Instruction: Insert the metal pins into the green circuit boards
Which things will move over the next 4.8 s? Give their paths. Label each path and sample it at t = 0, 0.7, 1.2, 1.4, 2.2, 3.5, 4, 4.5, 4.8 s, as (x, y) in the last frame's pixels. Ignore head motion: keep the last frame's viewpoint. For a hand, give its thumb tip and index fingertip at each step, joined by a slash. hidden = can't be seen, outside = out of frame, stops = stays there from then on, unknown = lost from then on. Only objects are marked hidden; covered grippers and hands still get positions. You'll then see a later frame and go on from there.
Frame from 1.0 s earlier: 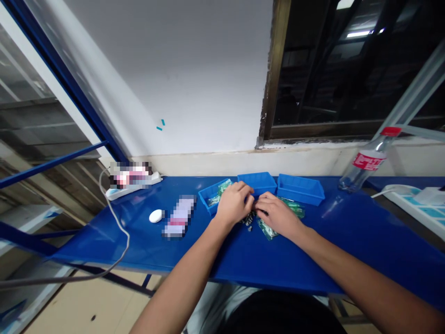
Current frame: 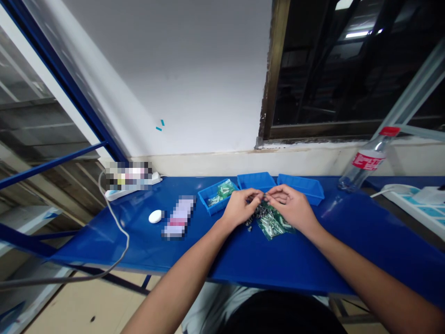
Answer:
small green plastic bag: (272, 225) (272, 225) (272, 225) (272, 225) (272, 225) (272, 225) (271, 222) (270, 214) (259, 197)
left hand: (261, 197)/(266, 196) (264, 200)/(266, 192) (264, 200)/(266, 196) (263, 201)/(266, 198) (263, 202)/(266, 199) (270, 213)/(268, 203) (280, 237)/(283, 219) (275, 216)/(277, 212) (266, 199)/(265, 194)
right hand: (268, 198)/(269, 195) (267, 201)/(267, 196) (268, 200)/(265, 199) (267, 199)/(267, 197) (268, 200)/(265, 198) (280, 190)/(280, 190) (279, 191)/(278, 191) (279, 192)/(278, 192) (276, 192)/(274, 193)

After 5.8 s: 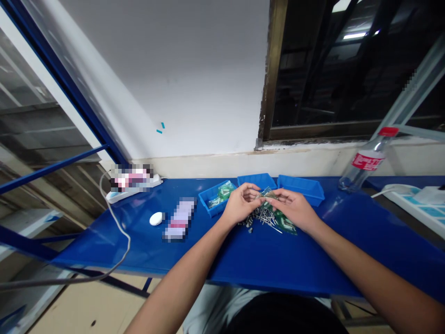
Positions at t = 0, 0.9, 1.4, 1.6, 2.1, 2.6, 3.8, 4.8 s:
small green plastic bag: (266, 195) (272, 195) (267, 193) (266, 193) (262, 195) (262, 194) (230, 187) (224, 191)
left hand: (267, 201)/(260, 192) (271, 214)/(277, 196) (265, 197)/(265, 192) (266, 198)/(263, 188) (267, 202)/(268, 192) (266, 201)/(263, 191) (231, 190)/(229, 194) (261, 197)/(263, 197)
right hand: (268, 200)/(267, 198) (274, 193)/(276, 181) (270, 197)/(270, 195) (270, 198)/(269, 195) (267, 204)/(264, 196) (269, 199)/(270, 194) (265, 206)/(261, 206) (265, 211)/(262, 214)

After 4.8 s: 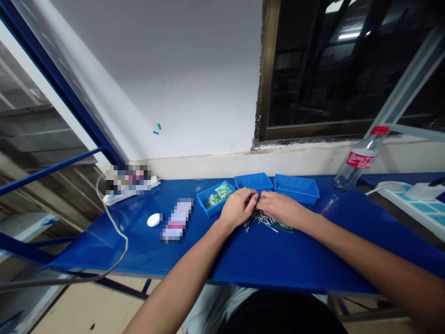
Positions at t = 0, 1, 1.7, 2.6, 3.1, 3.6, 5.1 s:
thin metal pin: hidden (265, 194) (256, 190) (259, 184) hidden hidden hidden
left hand: (257, 197)/(259, 197) (264, 198)/(262, 187) (260, 194)/(250, 179) (254, 188)/(246, 176) (246, 184)/(244, 175) (248, 185)/(247, 177) (264, 197)/(262, 194)
right hand: (262, 211)/(259, 213) (268, 195)/(266, 192) (266, 196)/(258, 194) (264, 191)/(261, 194) (259, 207)/(255, 208) (260, 204)/(252, 203) (265, 199)/(261, 197)

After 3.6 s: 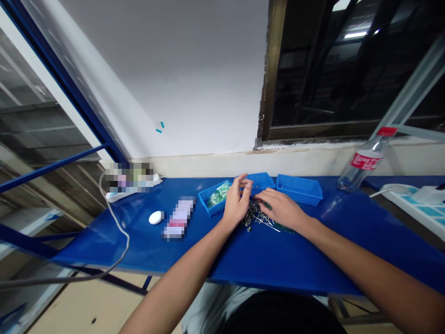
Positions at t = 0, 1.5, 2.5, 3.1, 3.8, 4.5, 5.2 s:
thin metal pin: hidden (263, 194) (265, 196) (265, 181) hidden hidden hidden
left hand: (250, 185)/(249, 176) (266, 197)/(264, 193) (263, 200)/(263, 183) (259, 191)/(257, 180) (258, 190)/(259, 182) (254, 187)/(256, 183) (262, 193)/(258, 182)
right hand: (261, 204)/(254, 202) (267, 198)/(263, 197) (269, 194)/(267, 199) (266, 185)/(264, 191) (262, 208)/(257, 208) (266, 199)/(261, 197) (268, 199)/(260, 191)

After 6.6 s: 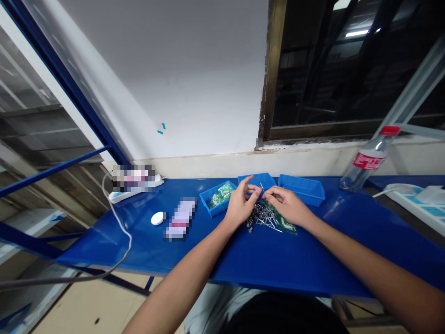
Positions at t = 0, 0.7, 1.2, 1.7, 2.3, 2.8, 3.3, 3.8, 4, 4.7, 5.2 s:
left hand: (261, 191)/(256, 177) (258, 189)/(255, 178) (259, 190)/(257, 180) (259, 190)/(259, 181) (258, 189)/(258, 181) (257, 188)/(258, 181) (264, 195)/(267, 193) (266, 205)/(263, 184) (265, 205)/(266, 186) (267, 198)/(260, 183) (262, 202)/(259, 182)
right hand: (266, 195)/(264, 200) (264, 210)/(261, 213) (266, 210)/(262, 216) (264, 208)/(263, 214) (265, 208)/(261, 208) (264, 208)/(258, 209) (269, 200)/(263, 200) (265, 200)/(264, 195) (267, 199)/(264, 192) (269, 197)/(264, 195) (265, 200)/(265, 200)

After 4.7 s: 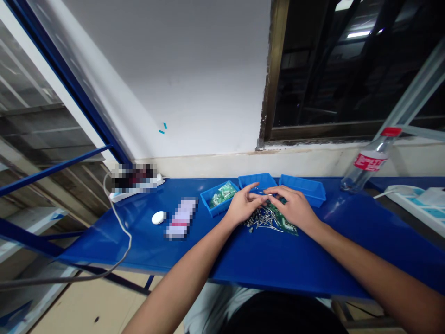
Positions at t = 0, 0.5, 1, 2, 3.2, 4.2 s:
left hand: (268, 198)/(260, 183) (262, 202)/(259, 182) (262, 192)/(256, 179) (250, 182)/(251, 176) (266, 200)/(265, 197) (261, 205)/(265, 200)
right hand: (270, 197)/(265, 195) (265, 200)/(265, 201) (266, 197)/(264, 200) (261, 213)/(256, 214) (269, 201)/(265, 198) (266, 201)/(266, 199)

